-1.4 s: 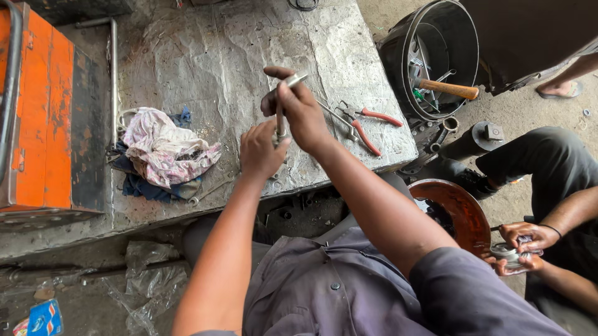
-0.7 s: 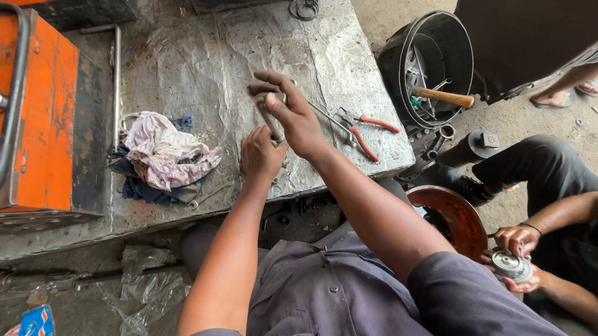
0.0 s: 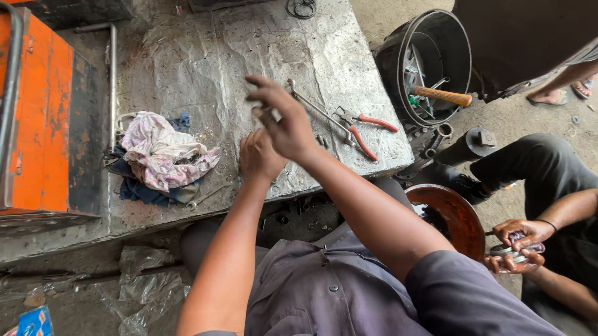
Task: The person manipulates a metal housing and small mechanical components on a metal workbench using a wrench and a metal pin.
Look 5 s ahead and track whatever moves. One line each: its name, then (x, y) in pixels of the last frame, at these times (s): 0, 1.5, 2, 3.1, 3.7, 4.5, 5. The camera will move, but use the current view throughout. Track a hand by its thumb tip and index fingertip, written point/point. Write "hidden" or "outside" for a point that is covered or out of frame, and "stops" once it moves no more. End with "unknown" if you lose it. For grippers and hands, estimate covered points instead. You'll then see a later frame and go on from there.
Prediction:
L-shaped socket wrench: (275, 116) (299, 135) (302, 137) (308, 123) (286, 118) (272, 139) (280, 137)
small metal housing: hidden (277, 147) (278, 156) (278, 157) (282, 162) (287, 165) (287, 166)
left hand: (288, 144)/(275, 135) (284, 143)/(275, 137) (286, 136)/(278, 142) (282, 161)/(263, 138) (289, 175)/(270, 141) (293, 175)/(279, 166) (292, 157)/(277, 143)
right hand: (253, 107)/(254, 97) (291, 142)/(296, 148) (291, 144)/(291, 147) (293, 102)/(299, 116) (270, 89)/(276, 100) (244, 144)/(238, 138) (245, 152)/(269, 149)

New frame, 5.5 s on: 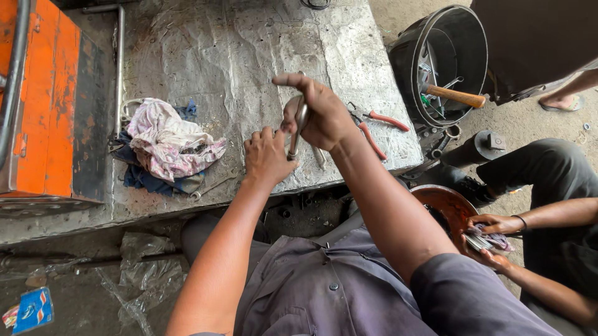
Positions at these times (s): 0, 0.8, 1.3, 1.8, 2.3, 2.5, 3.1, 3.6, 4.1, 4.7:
L-shaped socket wrench: (298, 126) (297, 137) (287, 155) (290, 126) (291, 134) (295, 129) (292, 124) (291, 119) (289, 121) (293, 126)
left hand: (296, 166)/(281, 137) (289, 147)/(278, 137) (286, 148)/(281, 129) (296, 167)/(280, 141) (292, 160)/(277, 136) (295, 163)/(281, 133) (304, 157)/(276, 126) (297, 167)/(278, 137) (301, 159)/(277, 129) (301, 161)/(275, 135)
right hand: (309, 86)/(277, 84) (280, 141)/(289, 111) (274, 142)/(278, 117) (280, 98)/(266, 113) (274, 121)/(273, 102) (319, 99)/(283, 118) (266, 110)/(263, 108) (278, 118)/(288, 138) (297, 114)/(284, 122) (274, 123)/(263, 109)

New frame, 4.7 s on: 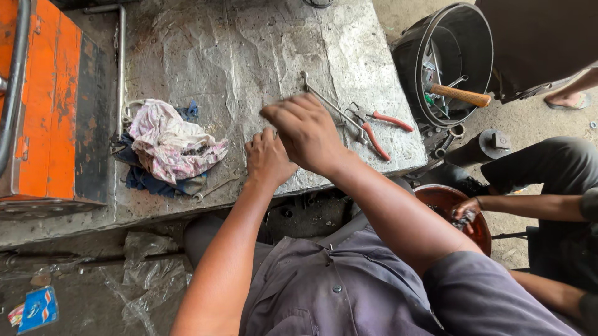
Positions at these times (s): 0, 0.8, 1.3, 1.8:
right hand: (274, 123)/(262, 109) (280, 141)/(286, 132) (290, 102)/(281, 120) (271, 125)/(263, 111)

